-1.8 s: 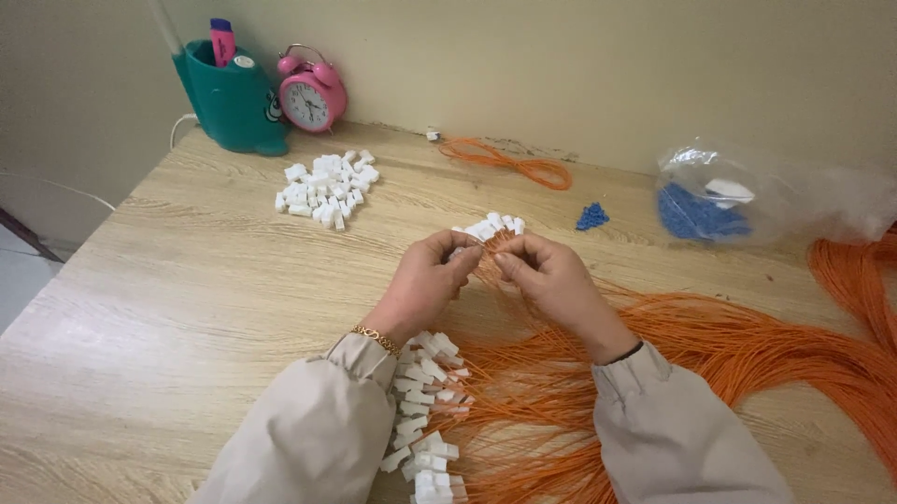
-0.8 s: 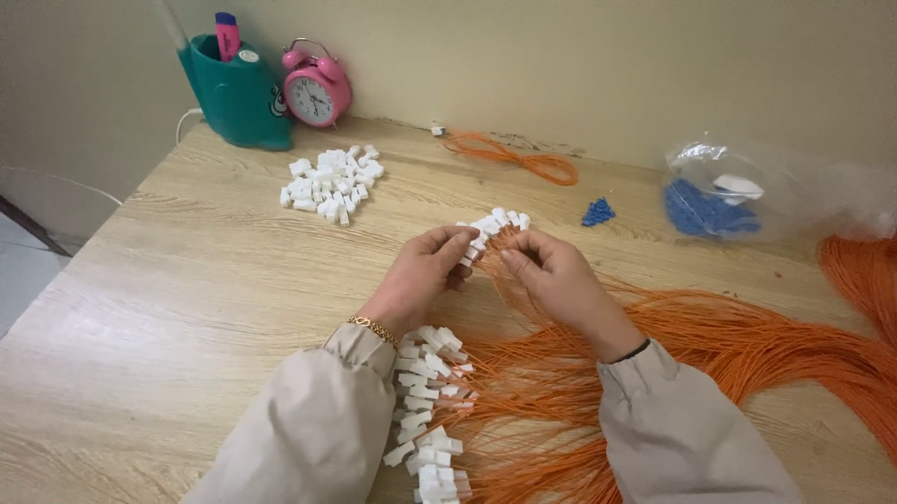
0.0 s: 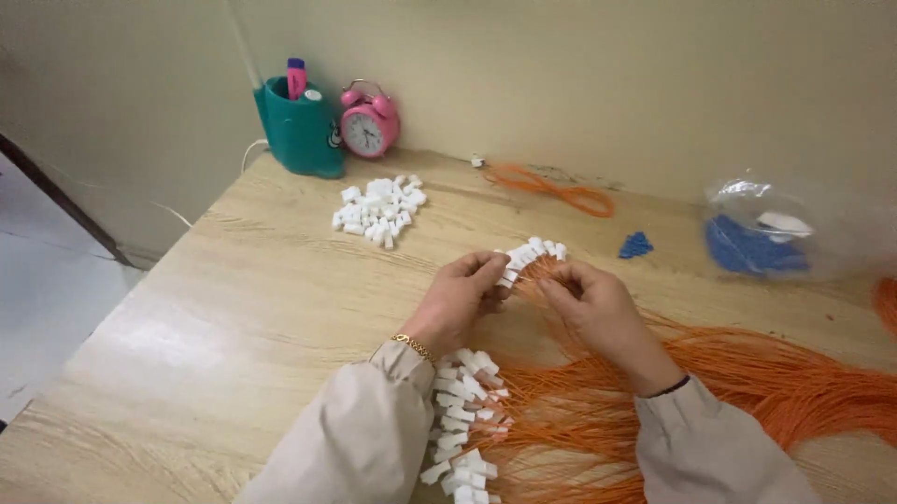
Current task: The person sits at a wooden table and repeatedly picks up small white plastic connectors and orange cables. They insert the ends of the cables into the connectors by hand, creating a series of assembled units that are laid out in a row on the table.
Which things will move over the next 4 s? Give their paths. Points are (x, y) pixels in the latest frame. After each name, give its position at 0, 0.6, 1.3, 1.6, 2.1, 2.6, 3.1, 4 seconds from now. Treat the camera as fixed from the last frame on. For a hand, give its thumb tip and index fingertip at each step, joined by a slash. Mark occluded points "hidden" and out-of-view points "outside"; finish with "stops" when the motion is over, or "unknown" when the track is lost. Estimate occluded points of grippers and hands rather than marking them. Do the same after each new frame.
thin orange cable: (535, 279) (539, 279) (537, 274) (548, 265) (532, 279) stops
right hand: (545, 284)/(545, 280) (540, 285)/(541, 285) (539, 273)/(538, 274) (555, 263)/(552, 261) (535, 278)/(534, 270) (535, 280)/(533, 276) stops

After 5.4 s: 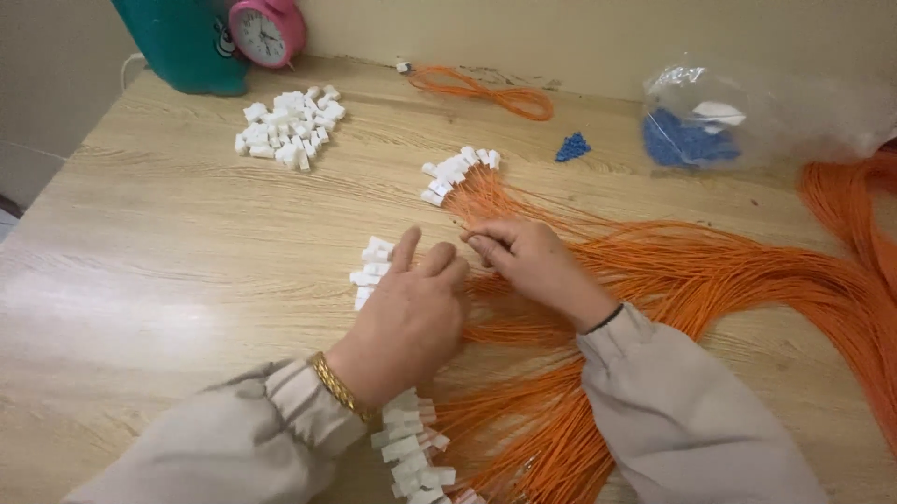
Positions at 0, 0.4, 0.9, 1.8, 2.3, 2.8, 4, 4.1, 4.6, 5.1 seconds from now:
small white plastic connector: hidden hidden hidden (399, 252) (397, 223) (434, 191) (440, 192) stops
thin orange cable: (467, 232) (468, 234) (477, 223) (466, 197) (467, 192) (460, 193) stops
left hand: (453, 338)/(455, 314) (441, 355)/(436, 361) (381, 225)/(378, 219) (406, 271)/(405, 254) (404, 230)/(412, 217) (429, 182)/(433, 162) (437, 180)/(436, 177) stops
right hand: (474, 237)/(463, 231) (472, 243)/(465, 243) (484, 228)/(476, 222) (469, 203)/(465, 202) (468, 197)/(465, 194) (466, 198)/(467, 196) (465, 198)/(462, 196) (464, 198)/(462, 196) (463, 191)/(460, 188) (468, 194)/(468, 191)

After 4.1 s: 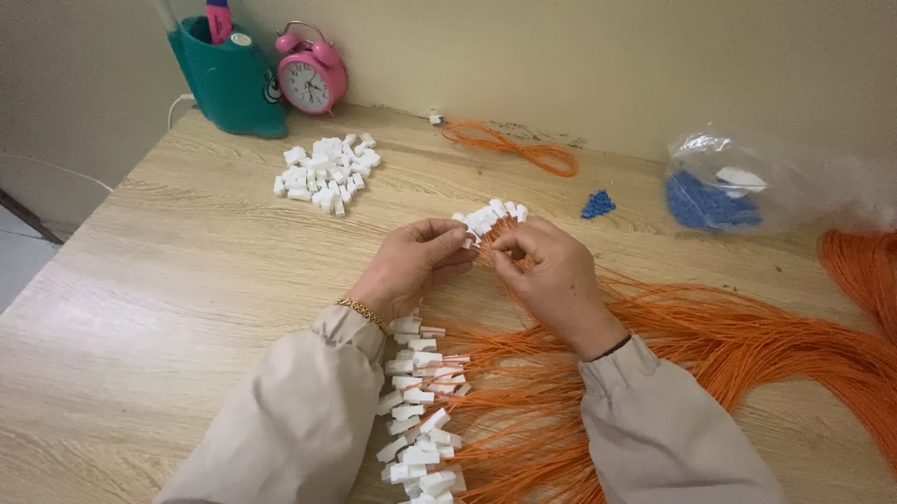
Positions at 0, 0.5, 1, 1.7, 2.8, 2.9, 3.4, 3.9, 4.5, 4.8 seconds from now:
thin orange cable: hidden hidden hidden hidden hidden hidden hidden (630, 462) (619, 466) (648, 472)
left hand: (465, 231)/(464, 228) (460, 227)/(467, 226) (460, 230)/(468, 224) (469, 235)/(475, 229) (447, 232)/(454, 231) (448, 229)/(455, 233) (453, 249)/(455, 240) (446, 247)/(451, 244) stops
right hand: (494, 253)/(492, 251) (494, 246)/(491, 243) (497, 248)/(498, 245) (493, 249)/(494, 249) (461, 306)/(475, 305) (473, 286)/(482, 288) (592, 349)/(595, 347) (643, 479)/(626, 459) (625, 475)/(621, 471) (656, 485)/(637, 466)

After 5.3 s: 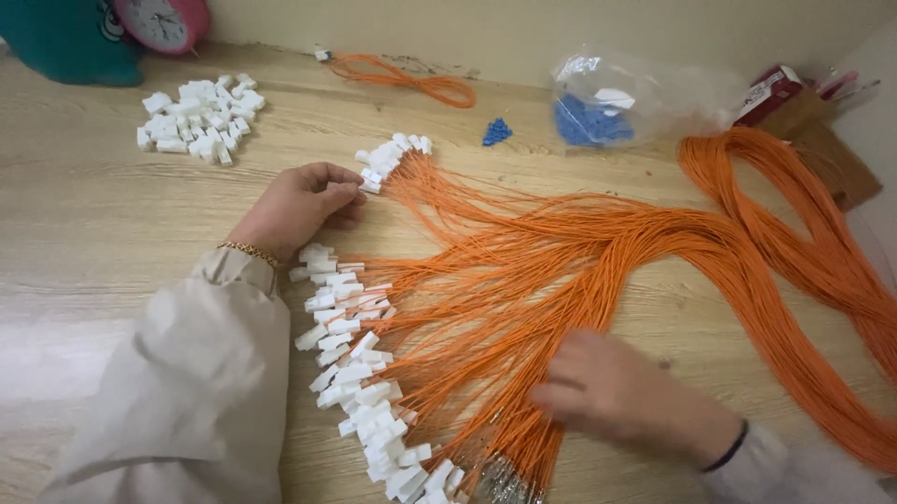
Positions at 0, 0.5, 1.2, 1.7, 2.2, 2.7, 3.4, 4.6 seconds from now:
small white plastic connector: (370, 188) (370, 187) (374, 191) (373, 191) (376, 189) (377, 189) (372, 172) (380, 171)
thin orange cable: (533, 398) (586, 293) (526, 297) (529, 262) (434, 250) (434, 279) (397, 197) (416, 174)
orange cable with white connector: hidden (477, 417) (437, 230) (437, 230) (436, 227) (403, 288) (383, 323) (383, 323)
left hand: (354, 188)/(360, 188) (353, 190)/(358, 184) (357, 193)/(362, 187) (361, 191)/(366, 184) (369, 194)/(372, 187) (370, 193)/(372, 184) (361, 156)/(373, 150) (374, 151)/(377, 164)
right hand: (533, 413)/(536, 395) (591, 292)/(580, 302) (539, 296)/(522, 298) (549, 264)/(531, 271) (435, 256)/(468, 265) (446, 279)/(436, 283) (406, 188)/(425, 215) (428, 173)/(417, 176)

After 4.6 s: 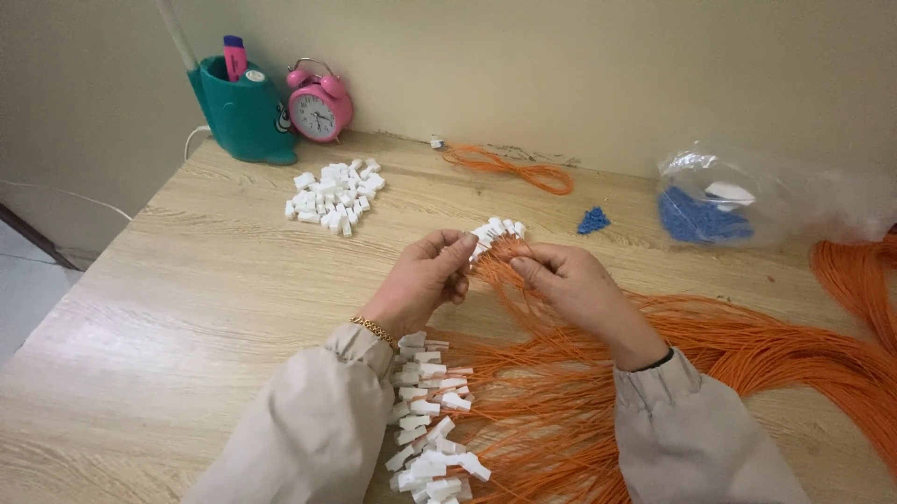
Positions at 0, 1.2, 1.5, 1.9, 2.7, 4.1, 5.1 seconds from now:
left hand: (471, 236)/(472, 246) (487, 253)/(486, 251) (493, 260)/(493, 254) (489, 253)/(488, 248) (484, 249)/(487, 254) (459, 235)/(472, 231) (473, 243)/(484, 238)
right hand: (518, 260)/(507, 261) (511, 256)/(500, 259) (505, 258)/(492, 264) (506, 267)/(496, 281) (498, 272)/(492, 259) (506, 255)/(504, 257) (503, 260)/(503, 259)

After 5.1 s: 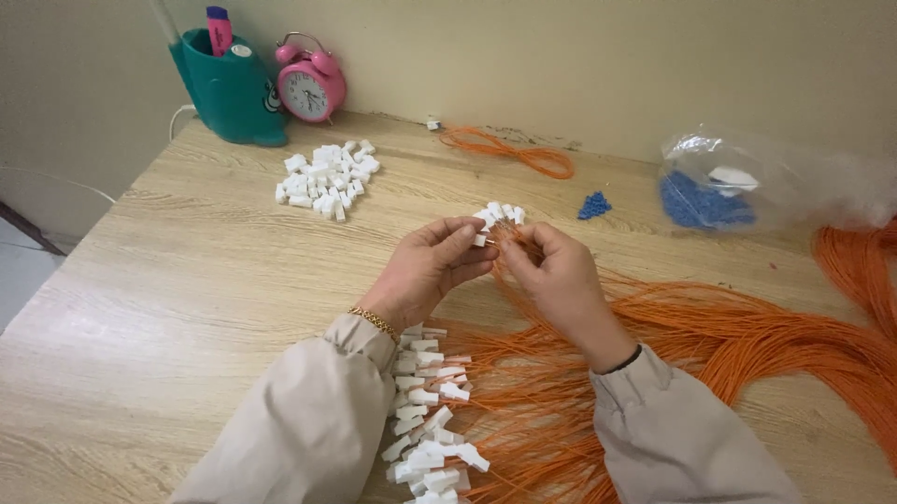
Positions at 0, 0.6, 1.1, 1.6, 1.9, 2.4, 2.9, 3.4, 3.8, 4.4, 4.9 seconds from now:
small white plastic connector: hidden hidden hidden hidden hidden hidden hidden hidden hidden (417, 313) (438, 257)
thin orange cable: (496, 242) (497, 245) (499, 240) (498, 241) (498, 240) (487, 247) (493, 254) (491, 249) (481, 274) (477, 276) (484, 264)
left hand: (471, 229)/(482, 224) (476, 232)/(485, 226) (483, 236)/(490, 231) (479, 236)/(487, 232) (482, 236)/(490, 231) (463, 250)/(464, 241) (484, 243)/(481, 233) (480, 244)/(481, 246) (440, 310)/(441, 292) (407, 318)/(415, 312) (444, 265)/(446, 245)
right hand: (503, 246)/(503, 245) (501, 248)/(501, 248) (495, 252)/(499, 247) (497, 250)/(499, 250) (495, 251)/(496, 256) (498, 243)/(489, 241) (500, 250)/(495, 254) (496, 251)/(494, 249) (490, 271)/(481, 276) (486, 283)/(479, 287) (491, 263)/(488, 268)

